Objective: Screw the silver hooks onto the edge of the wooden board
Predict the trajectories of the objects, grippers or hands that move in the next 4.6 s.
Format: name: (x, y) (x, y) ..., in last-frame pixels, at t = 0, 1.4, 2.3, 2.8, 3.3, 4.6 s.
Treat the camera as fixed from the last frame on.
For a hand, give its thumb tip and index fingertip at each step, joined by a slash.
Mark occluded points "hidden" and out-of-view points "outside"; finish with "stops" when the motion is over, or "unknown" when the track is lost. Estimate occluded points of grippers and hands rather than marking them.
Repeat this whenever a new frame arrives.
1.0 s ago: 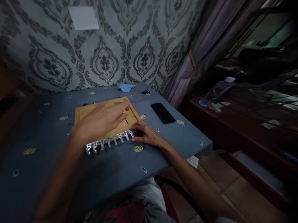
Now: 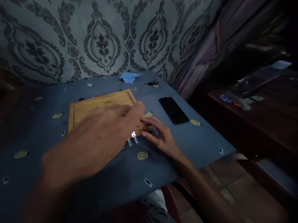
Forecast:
yellow and black screwdriver: hidden (151, 119) (146, 121) (141, 119) (138, 119) (146, 112)
left hand: (133, 125)/(136, 120) (138, 145)/(131, 134) stops
right hand: (141, 133)/(138, 121) (151, 118)/(143, 119) (143, 121)/(138, 122) (132, 122)/(134, 120) (128, 124)/(135, 120) (141, 108)/(148, 111)

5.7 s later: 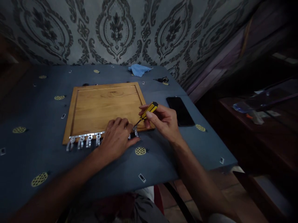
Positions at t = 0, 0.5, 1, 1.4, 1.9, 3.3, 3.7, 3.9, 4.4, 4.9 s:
right hand: (143, 113)/(139, 111) (137, 117)/(143, 116) (137, 119)/(141, 116) (139, 116)/(138, 112) (139, 114)/(146, 114) (139, 117)/(137, 114) (136, 116)/(140, 117) (135, 116)/(143, 118) (138, 115)/(147, 117) (137, 116)/(142, 114)

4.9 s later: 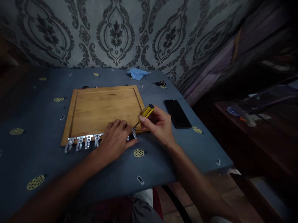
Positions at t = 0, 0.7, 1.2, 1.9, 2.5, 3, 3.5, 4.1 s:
right hand: (136, 117)/(140, 116) (139, 119)/(139, 114) (140, 118)/(140, 112) (141, 114)/(146, 114) (140, 115)/(144, 114) (139, 123)/(141, 118) (141, 119)/(139, 115) (141, 114)/(148, 116)

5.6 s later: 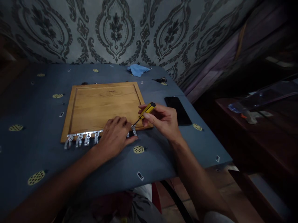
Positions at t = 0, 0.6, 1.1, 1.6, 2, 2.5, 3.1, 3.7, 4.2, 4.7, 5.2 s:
right hand: (141, 115)/(137, 111) (137, 117)/(142, 115) (142, 110)/(147, 110) (137, 114)/(144, 113) (139, 119)/(139, 113) (137, 120)/(140, 116) (137, 120)/(139, 114) (135, 115)/(144, 117) (138, 111)/(148, 114) (135, 114)/(145, 116) (136, 119)/(137, 114)

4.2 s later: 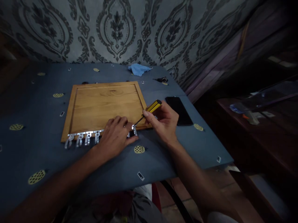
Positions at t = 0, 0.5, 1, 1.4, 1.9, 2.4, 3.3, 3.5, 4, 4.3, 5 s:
right hand: (139, 111)/(149, 114) (136, 114)/(146, 116) (137, 119)/(138, 114) (138, 118)/(138, 112) (136, 117)/(147, 119) (142, 111)/(151, 113) (136, 116)/(141, 115) (137, 116)/(140, 117) (136, 117)/(141, 110) (141, 112)/(143, 109) (138, 113)/(142, 110)

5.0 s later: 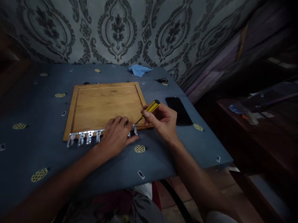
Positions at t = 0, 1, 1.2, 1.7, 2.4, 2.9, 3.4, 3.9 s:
left hand: (136, 136)/(130, 127) (136, 136)/(131, 126) (136, 136)/(131, 127) (137, 137)/(131, 127) (139, 138)/(131, 127) (141, 136)/(130, 125) (68, 99)/(76, 97) (60, 107)/(70, 106)
right hand: (138, 113)/(143, 110) (135, 116)/(145, 116) (135, 115)/(147, 117) (142, 110)/(152, 114) (140, 110)/(150, 113) (140, 108)/(147, 114) (141, 106)/(146, 114) (143, 105)/(147, 112)

